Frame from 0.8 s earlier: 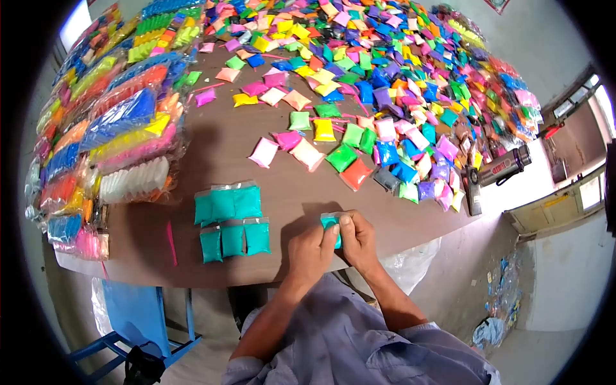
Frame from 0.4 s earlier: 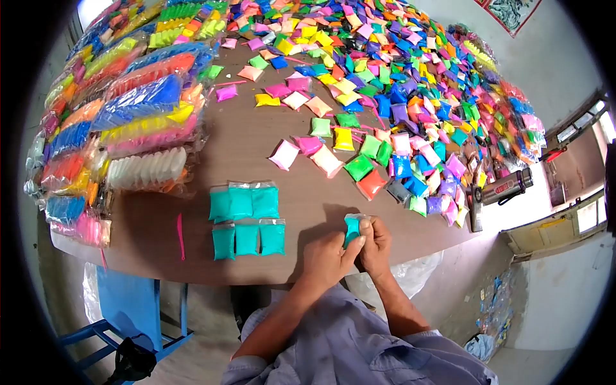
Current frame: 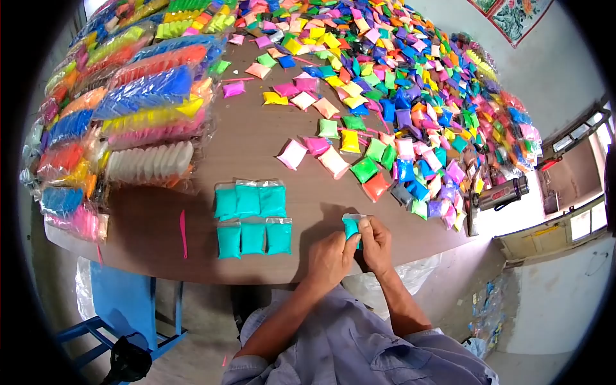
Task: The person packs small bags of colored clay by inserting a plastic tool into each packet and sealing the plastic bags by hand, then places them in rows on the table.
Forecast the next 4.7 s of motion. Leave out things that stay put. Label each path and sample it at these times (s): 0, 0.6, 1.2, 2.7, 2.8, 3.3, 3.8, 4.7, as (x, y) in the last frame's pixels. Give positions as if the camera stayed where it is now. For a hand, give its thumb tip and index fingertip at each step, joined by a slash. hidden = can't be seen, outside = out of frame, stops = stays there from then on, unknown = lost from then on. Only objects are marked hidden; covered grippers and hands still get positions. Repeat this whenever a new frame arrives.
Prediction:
teal clay packet: (353, 231) (351, 238) (348, 244) (356, 233) (352, 232) (349, 238) (347, 234) (352, 214)
left hand: (358, 238)/(346, 245) (354, 237)/(341, 245) (346, 232)/(336, 243) (354, 234)/(342, 243) (351, 233)/(341, 243) (350, 231)/(338, 241) (339, 225)/(336, 229) (348, 211)/(348, 219)
right hand: (361, 222)/(354, 226) (360, 225)/(351, 229) (356, 228)/(352, 235) (364, 226)/(356, 232) (362, 226)/(355, 230) (356, 230)/(350, 234) (350, 223)/(347, 222) (359, 198)/(353, 206)

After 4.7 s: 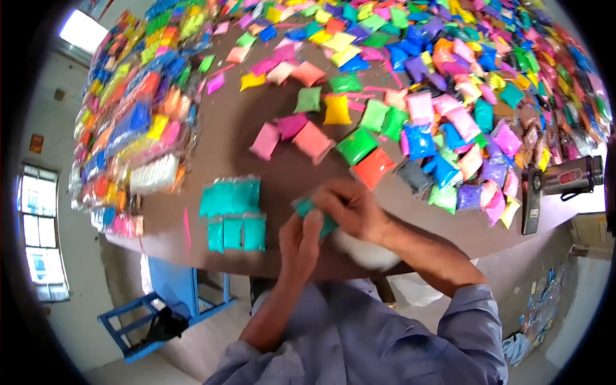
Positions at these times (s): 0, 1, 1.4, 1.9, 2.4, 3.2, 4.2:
left hand: (311, 211)/(319, 218) (324, 220)/(325, 219) (320, 218)/(322, 218) (315, 218)/(312, 222) (306, 214)/(309, 217) (299, 208)/(304, 217) (307, 214)/(314, 205)
right hand: (319, 197)/(316, 204) (316, 204)/(313, 203) stops

